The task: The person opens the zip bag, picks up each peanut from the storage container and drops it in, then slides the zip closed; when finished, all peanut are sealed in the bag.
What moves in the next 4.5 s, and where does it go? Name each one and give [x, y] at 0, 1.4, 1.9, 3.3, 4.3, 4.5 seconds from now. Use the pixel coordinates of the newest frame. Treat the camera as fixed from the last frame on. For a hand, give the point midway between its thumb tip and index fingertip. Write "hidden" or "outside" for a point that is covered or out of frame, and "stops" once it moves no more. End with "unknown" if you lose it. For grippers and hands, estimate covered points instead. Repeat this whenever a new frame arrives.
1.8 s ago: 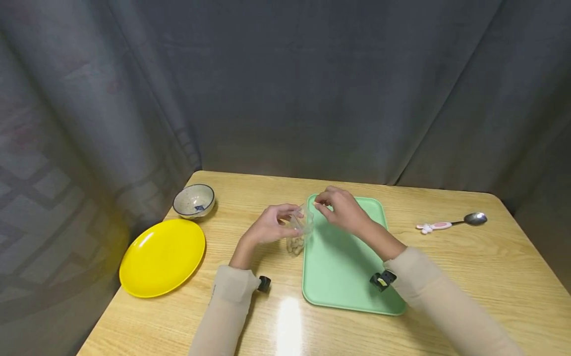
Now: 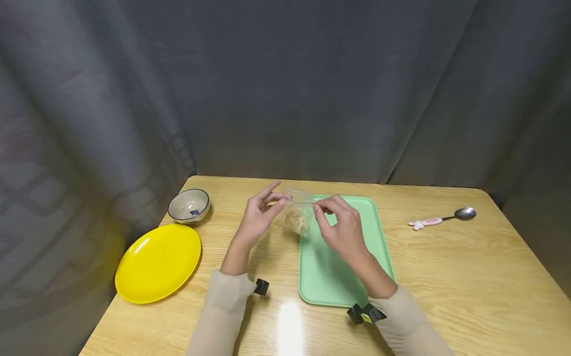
clear zip bag: [298, 214] [322, 226] stops
left hand: [289, 194] [309, 209] [312, 210] stops
right hand: [318, 210] [343, 201] [318, 209] [332, 211] [344, 214] [344, 219]

